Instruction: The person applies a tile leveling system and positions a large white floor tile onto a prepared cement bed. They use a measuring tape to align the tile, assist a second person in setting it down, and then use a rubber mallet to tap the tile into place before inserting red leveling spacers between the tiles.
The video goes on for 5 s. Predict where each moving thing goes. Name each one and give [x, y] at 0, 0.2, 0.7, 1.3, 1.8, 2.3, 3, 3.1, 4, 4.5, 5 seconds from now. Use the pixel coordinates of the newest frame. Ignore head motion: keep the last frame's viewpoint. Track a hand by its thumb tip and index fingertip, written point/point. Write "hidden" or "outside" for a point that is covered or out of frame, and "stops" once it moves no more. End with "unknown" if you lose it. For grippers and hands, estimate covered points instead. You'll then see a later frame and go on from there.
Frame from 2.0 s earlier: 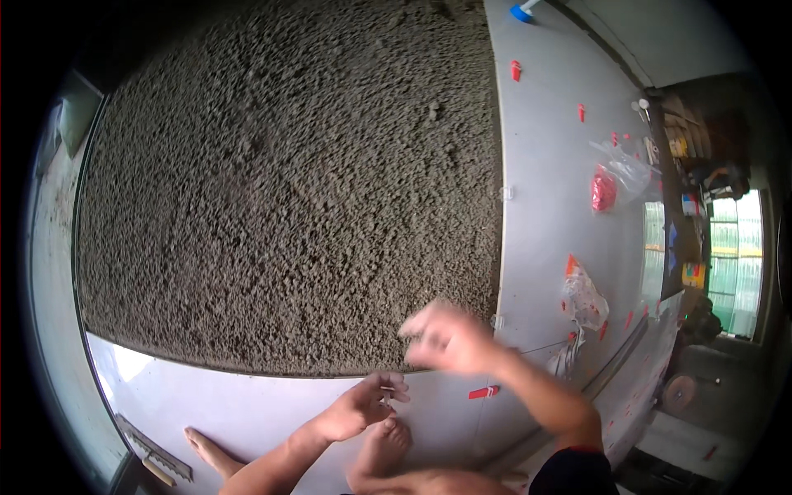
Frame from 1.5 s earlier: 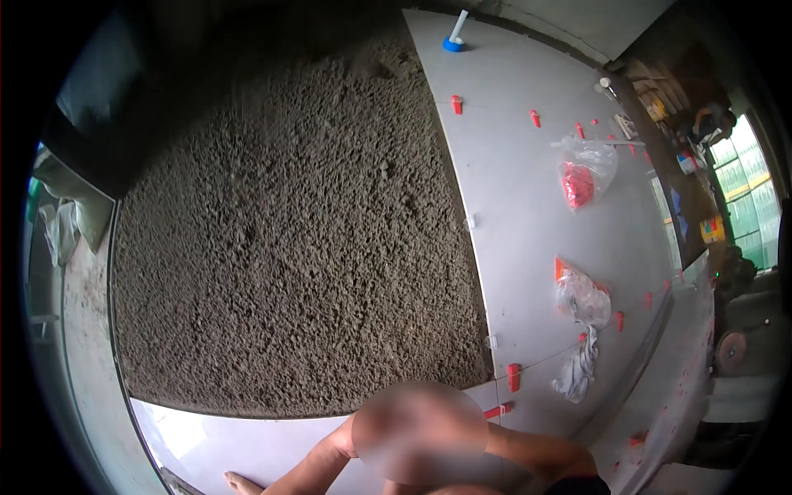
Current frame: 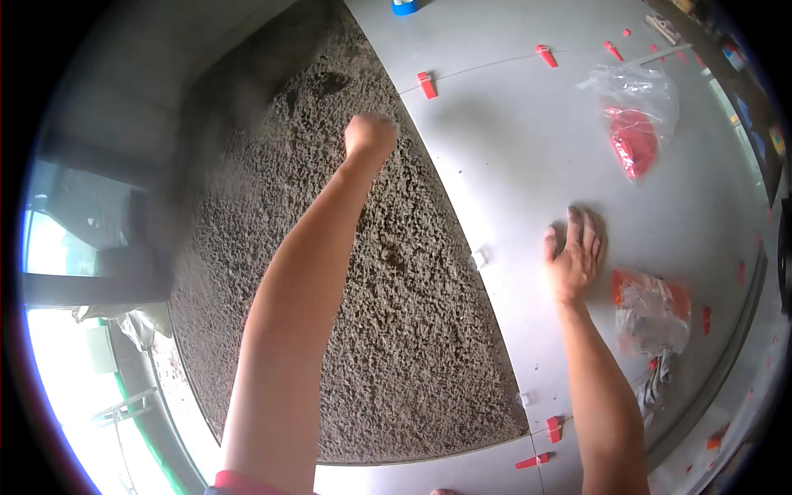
white tile leveling clip: hidden hidden [422, 129] [412, 133] [417, 122] [423, 110] stops
left hand: [395, 127]/[392, 135] [409, 114]/[402, 121] [411, 116]/[403, 118] [414, 113]/[403, 119] [409, 126]/[406, 130] [394, 116]/[400, 129] [386, 441]/[408, 444] [400, 446]/[433, 455] outside outside outside
right hand: [556, 231]/[578, 211] [563, 224]/[587, 206] [561, 222]/[586, 201] [559, 222]/[585, 200] [556, 224]/[584, 201] [564, 215]/[589, 195] [491, 325]/[504, 306] [409, 487]/[406, 473] [519, 433]/[518, 431] [520, 430]/[519, 433] [535, 431]/[542, 419]

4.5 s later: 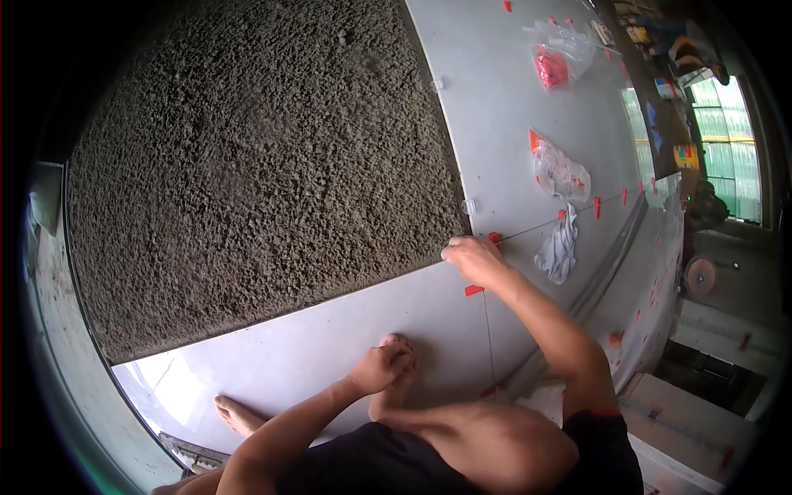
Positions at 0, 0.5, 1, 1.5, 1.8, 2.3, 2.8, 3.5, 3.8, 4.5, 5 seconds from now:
white tile leveling clip: hidden hidden hidden hidden hidden hidden [357, 322] [328, 294] [329, 296] [323, 301] [322, 301]
white tile leveling clip: hidden hidden hidden hidden hidden hidden hidden [194, 384] [197, 379] [184, 352] [210, 337]
left hand: [407, 358]/[409, 360] [403, 361]/[406, 358] [403, 360]/[405, 358] [404, 361]/[404, 362] [405, 359]/[405, 359] [401, 331]/[397, 309] [306, 386]/[314, 364] [196, 377]/[199, 377] [201, 375]/[204, 371] [198, 339]/[197, 334] [213, 343]/[215, 335]
right hand: [458, 257]/[457, 261] [478, 249]/[480, 240] [562, 181]/[570, 178] [553, 182]/[571, 180] [563, 205]/[572, 196] [398, 345]/[398, 316] [360, 330]/[352, 322] [340, 303]/[326, 294] [343, 302]/[330, 297] [337, 310]/[328, 302] [350, 340]/[347, 334]

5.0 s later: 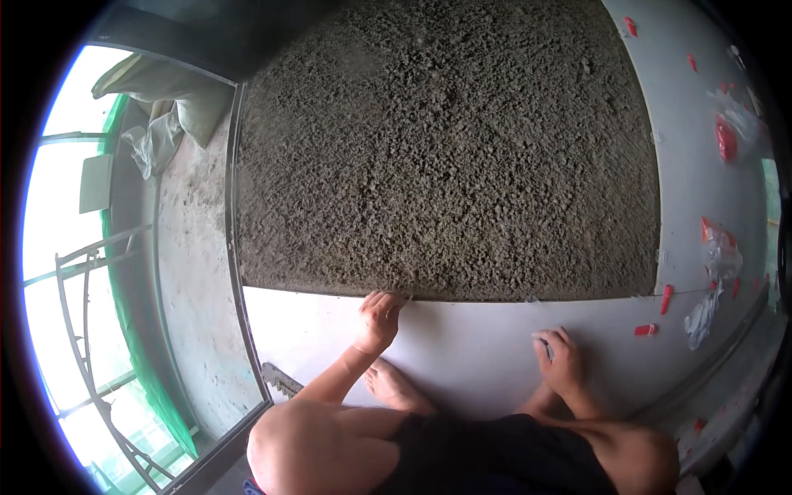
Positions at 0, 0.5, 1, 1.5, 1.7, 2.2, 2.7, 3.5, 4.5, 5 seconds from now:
white tile leveling clip: hidden hidden hidden hidden hidden hidden [380, 339] [268, 286] stops
spare white leveling clips: hidden hidden hidden hidden hidden [663, 290] [386, 325] [426, 373] [421, 368] [416, 370]
left hand: [396, 304]/[404, 298] [386, 305]/[399, 296] [385, 297]/[390, 295] [366, 306]/[364, 288] [354, 312]/[348, 294] [418, 355]/[421, 350] [391, 345]/[392, 337] [264, 293]/[269, 286] [380, 320]/[379, 299] [400, 314]/[411, 296]
right hand: [539, 343]/[539, 336] [563, 337]/[563, 332] [713, 298]/[714, 294] [707, 258]/[715, 255] [706, 257]/[712, 261] [661, 298]/[659, 296] [400, 318]/[401, 323] [428, 379]/[436, 372] [425, 381]/[424, 371] [429, 375]/[427, 369]

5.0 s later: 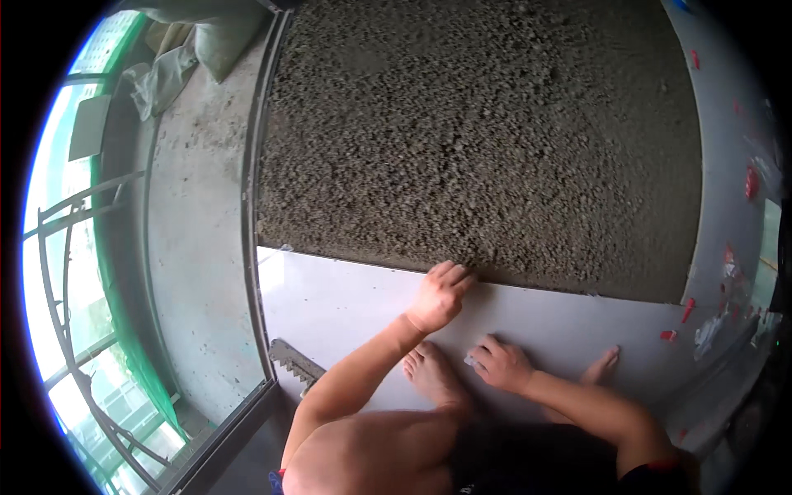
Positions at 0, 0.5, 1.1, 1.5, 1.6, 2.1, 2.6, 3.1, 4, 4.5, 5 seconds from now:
white tile leveling clip: [468, 277] [453, 274] [451, 275] [451, 275] [451, 275] [451, 275] [451, 275] [451, 275] hidden hidden hidden
spare white leveling clips: [471, 359] [471, 358] [473, 348] [473, 348] [473, 348] [473, 348] [473, 348] [511, 332] hidden hidden hidden
left hand: [457, 295]/[473, 277] [441, 289]/[458, 277] [456, 330]/[466, 318] [447, 347]/[458, 335] [446, 352]/[457, 336] [466, 350]/[481, 329] [329, 285]/[299, 283] [349, 271]/[319, 251] [342, 228]/[341, 212] [454, 76]/[484, 52] [436, 260]/[471, 229]
right hand: [475, 363]/[473, 356] [472, 363]/[472, 355] [589, 309]/[594, 292] [593, 303]/[589, 299] [596, 305]/[590, 296] [590, 304]/[593, 288] [502, 362]/[493, 345] [511, 345]/[511, 339] [671, 354]/[670, 355] [720, 315]/[715, 309] [687, 435]/[684, 430]

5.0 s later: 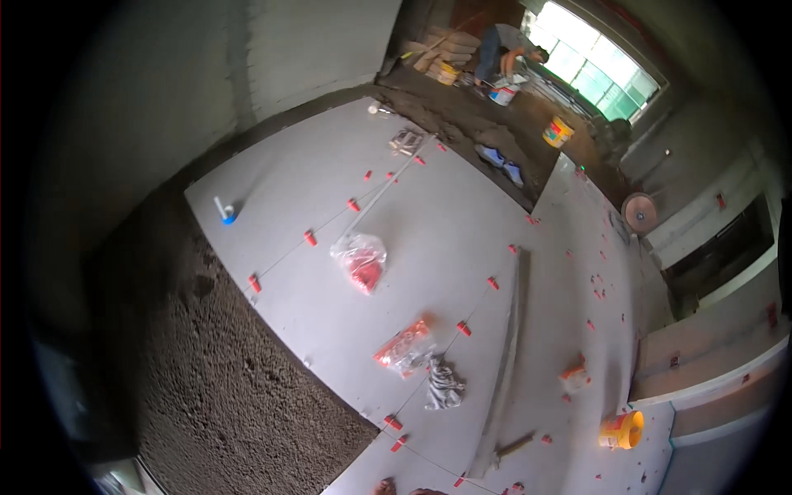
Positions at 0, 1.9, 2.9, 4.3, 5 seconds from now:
tape measure: [375, 198] [355, 183] [172, 214] [196, 325] [207, 321]
left hand: outside [341, 228]/[337, 221] [199, 216]/[203, 213] [203, 335]/[198, 352] [203, 355]/[207, 355]
right hand: outside [384, 181]/[376, 175] [281, 227]/[262, 215] [267, 277]/[271, 275] [271, 284]/[266, 286]

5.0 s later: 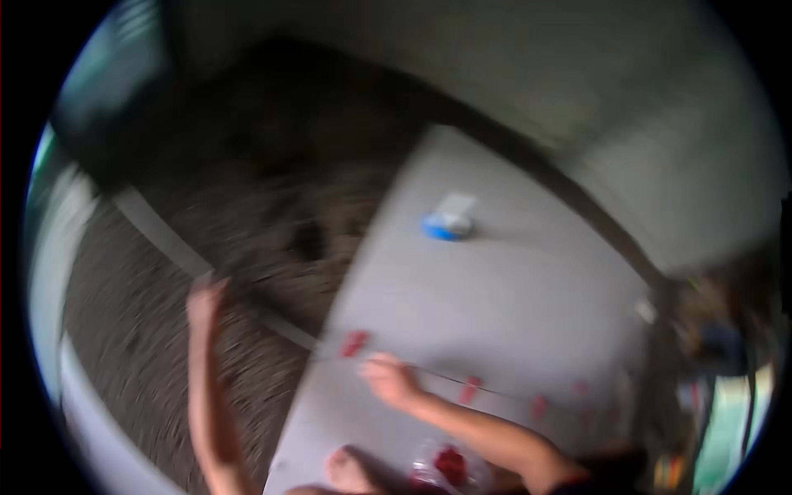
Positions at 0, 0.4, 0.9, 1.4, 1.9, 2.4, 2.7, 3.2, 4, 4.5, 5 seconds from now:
tape measure: [247, 303] [260, 286] [254, 288] [248, 287] [250, 291] [264, 300] [264, 301] [274, 289] [342, 258] [356, 217] [356, 217]
left hand: [221, 281]/[225, 288] [233, 296]/[226, 285] [252, 334]/[243, 323] [336, 374]/[338, 365] [357, 377]/[329, 346] [359, 379]/[329, 347] [358, 380]/[328, 349] [344, 379]/[329, 364] [420, 339]/[422, 333] [291, 268]/[280, 270] [462, 98]/[459, 99]
right hand: [372, 376]/[366, 369] [373, 357]/[374, 350] [376, 355]/[377, 348] [373, 358]/[374, 352] [371, 362]/[372, 357] [370, 362]/[372, 359] [368, 362]/[372, 361] [390, 352]/[392, 356] [471, 341]/[455, 338] [541, 338]/[569, 325] [546, 352]/[573, 339]

